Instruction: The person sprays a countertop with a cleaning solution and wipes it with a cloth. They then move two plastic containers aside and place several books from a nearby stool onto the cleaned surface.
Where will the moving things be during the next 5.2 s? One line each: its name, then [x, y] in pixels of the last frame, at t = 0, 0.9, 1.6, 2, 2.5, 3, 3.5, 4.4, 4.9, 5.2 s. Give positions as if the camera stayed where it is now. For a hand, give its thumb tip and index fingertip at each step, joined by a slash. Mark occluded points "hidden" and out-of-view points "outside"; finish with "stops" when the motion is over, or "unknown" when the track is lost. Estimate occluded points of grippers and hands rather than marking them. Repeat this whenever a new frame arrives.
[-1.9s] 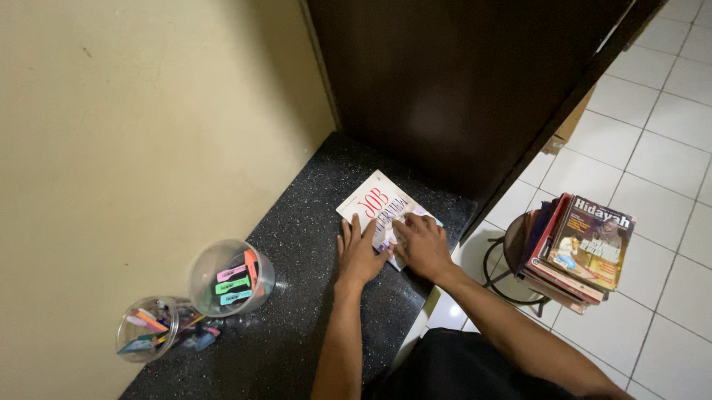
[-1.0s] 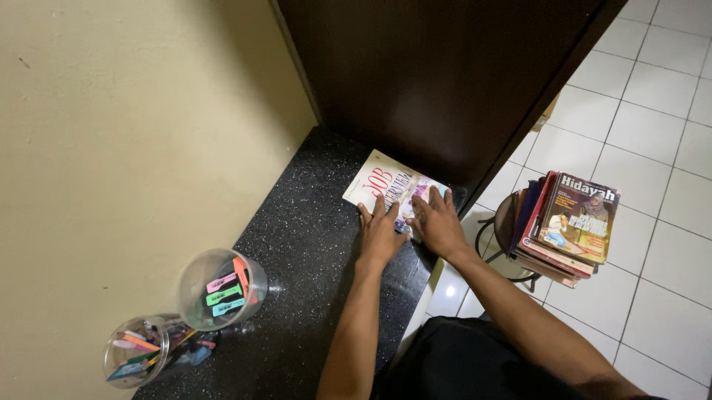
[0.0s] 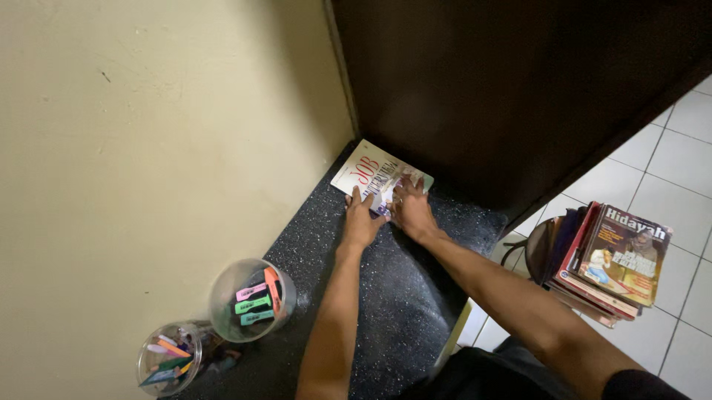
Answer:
white Job Interview book: [380, 180] [377, 188] [403, 206] stops
dark purple Hidayah magazine: [625, 254] [625, 254] [625, 254] [625, 254] [659, 293] [647, 291] [625, 299] outside [545, 182] [450, 187]
left hand: [387, 220]/[372, 193] [385, 215]/[372, 197] [518, 254]/[520, 242] [685, 299]/[689, 284] [646, 309]/[621, 284] [631, 312]/[606, 296] [610, 305]/[604, 297] [667, 278]/[665, 259] [513, 253]/[508, 231] [440, 250]/[429, 224]
right hand: [391, 207]/[394, 190] [394, 210]/[391, 192] [516, 254]/[516, 235] [705, 296]/[703, 283] [690, 336]/[707, 330] [668, 333]/[674, 324] [674, 330]/[662, 337] outside [633, 225]/[621, 210] [517, 199]/[508, 193]

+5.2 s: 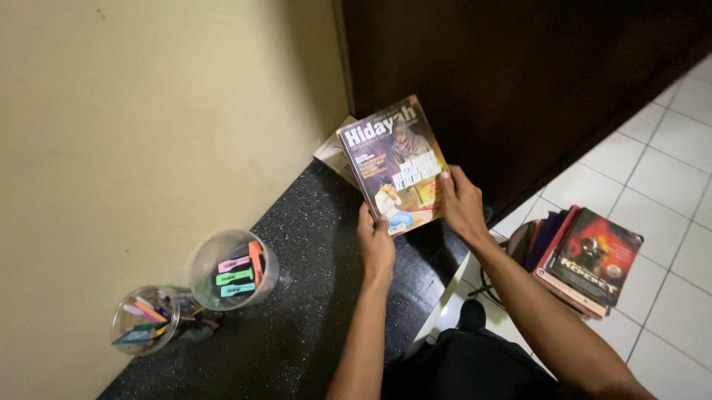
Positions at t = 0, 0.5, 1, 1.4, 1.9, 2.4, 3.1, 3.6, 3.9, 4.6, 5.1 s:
dark purple Hidayah magazine: [396, 164] [344, 176] [330, 168] [338, 164] [345, 169] [346, 165] [352, 166] [355, 168] [606, 199] stops
left hand: [385, 215]/[378, 194] [346, 209]/[345, 197] [340, 200]/[336, 188] [337, 199]/[331, 181] [335, 191]/[332, 176] [335, 188]/[335, 175] [344, 189]/[343, 176] [347, 188]/[336, 179] [366, 189]/[354, 171] [569, 240]/[573, 222] [628, 285]/[623, 273]
right hand: [445, 172]/[442, 169] [383, 173]/[381, 163] [375, 175]/[372, 156] [362, 200]/[366, 177] [377, 191]/[391, 171] [391, 178]/[405, 164] [395, 183]/[408, 165] [387, 195]/[385, 179] [400, 199]/[402, 177] [570, 241]/[578, 219] [669, 300]/[683, 289]

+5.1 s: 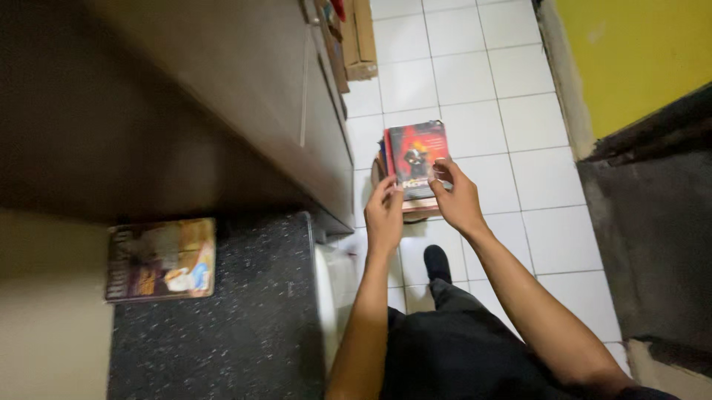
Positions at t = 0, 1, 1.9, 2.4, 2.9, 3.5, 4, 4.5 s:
red and black Kepepet book: [421, 159] [409, 178] [436, 148] [450, 117] [439, 127] [434, 149] [433, 173] [434, 144]
white booklet with building photo: hidden hidden [465, 77] [484, 35] [403, 109] [388, 113] [416, 99] [360, 83]
left hand: [400, 189]/[396, 178] [409, 197]/[392, 193] [415, 174]/[410, 158] [413, 160]/[408, 141] [416, 153]/[407, 137] [376, 149]/[371, 137] [382, 144]/[382, 133] [320, 158]/[319, 139]
right hand: [432, 180]/[438, 162] [442, 194]/[452, 180] [474, 152]/[466, 150] [490, 129]/[484, 119] [478, 136]/[473, 133] [469, 147]/[467, 145] [450, 145]/[455, 138] [406, 123]/[395, 101]

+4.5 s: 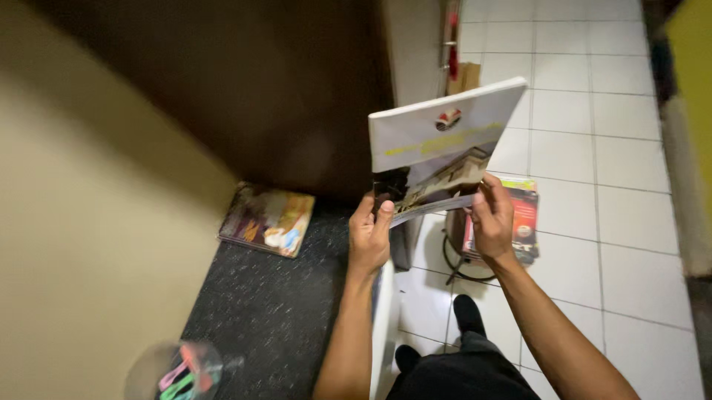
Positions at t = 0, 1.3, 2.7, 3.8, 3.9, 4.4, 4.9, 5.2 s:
red and black Kepepet book: [520, 222] [520, 222] [520, 222] [520, 222] [520, 222] [520, 222] [503, 248] [496, 244]
white booklet with building photo: [442, 152] [269, 215] [253, 201] [267, 214] stops
left hand: [390, 202]/[395, 187] [275, 243]/[263, 234] [265, 230]/[257, 223] [299, 238]/[287, 218] [315, 237]/[308, 218] [461, 230]/[459, 218] [494, 270]/[474, 255] [488, 264]/[460, 255]
right hand: [476, 195]/[472, 173] [301, 234]/[299, 213] [277, 243]/[271, 216] [351, 226]/[352, 211] [377, 228]/[377, 215] [513, 233]/[512, 226] [525, 275]/[536, 269] [524, 272]/[531, 264]

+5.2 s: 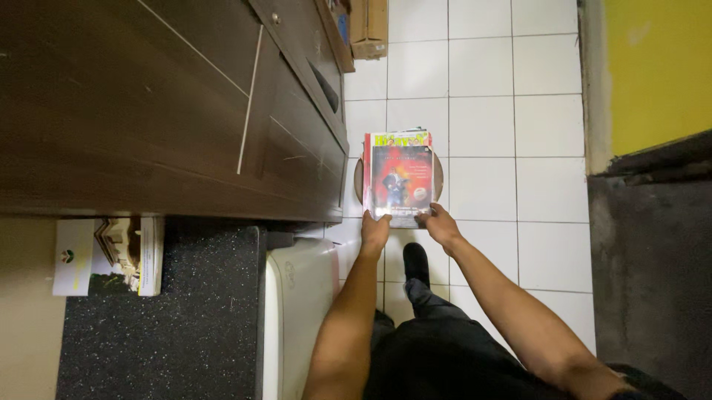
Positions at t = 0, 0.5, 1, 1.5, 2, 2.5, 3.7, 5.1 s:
red and black Kepepet book: [402, 186] [409, 187] [419, 157] [376, 154] [163, 225] [162, 244] [159, 213] [141, 234]
left hand: [389, 214]/[365, 210] [391, 212]/[390, 203] [378, 211]/[378, 190] [308, 232]/[309, 212] [182, 287]/[156, 274] [177, 276]/[161, 273] [151, 255]/[139, 250] [118, 268]/[116, 255]
right hand: [421, 215]/[430, 203] [438, 203]/[432, 211] [449, 175]/[433, 176] [399, 173]/[382, 164] [209, 219]/[191, 196] [207, 236]/[205, 212] [202, 238]/[206, 224] [183, 234]/[196, 219]

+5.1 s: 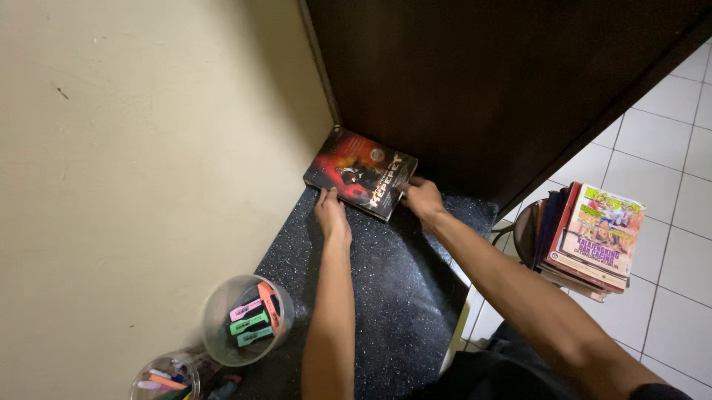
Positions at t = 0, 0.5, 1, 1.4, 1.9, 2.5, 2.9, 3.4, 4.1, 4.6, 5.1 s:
red and black Kepepet book: [360, 172] [340, 170] [352, 161] [352, 163] [367, 175] stops
colorful Hidayah magazine with green title: [602, 230] [602, 230] [602, 230] [602, 230] [602, 230] [602, 230] [616, 238] [613, 233] [622, 241] outside outside
left hand: [333, 187]/[327, 180] [333, 188]/[315, 169] [335, 181]/[332, 162] [336, 184]/[328, 166] [416, 196]/[411, 181] [592, 237]/[595, 222] [572, 252]/[555, 239] [577, 255]/[546, 240] [578, 255]/[577, 245] [618, 234]/[623, 226] [596, 201]/[598, 205]
right hand: [398, 185]/[403, 181] [373, 191]/[388, 156] [358, 196]/[360, 172] [358, 199]/[360, 174] [434, 205]/[437, 186] [620, 254]/[624, 241] [611, 279]/[620, 274] [602, 275]/[615, 270] [618, 279]/[623, 282] outside/[706, 257] outside/[704, 217]

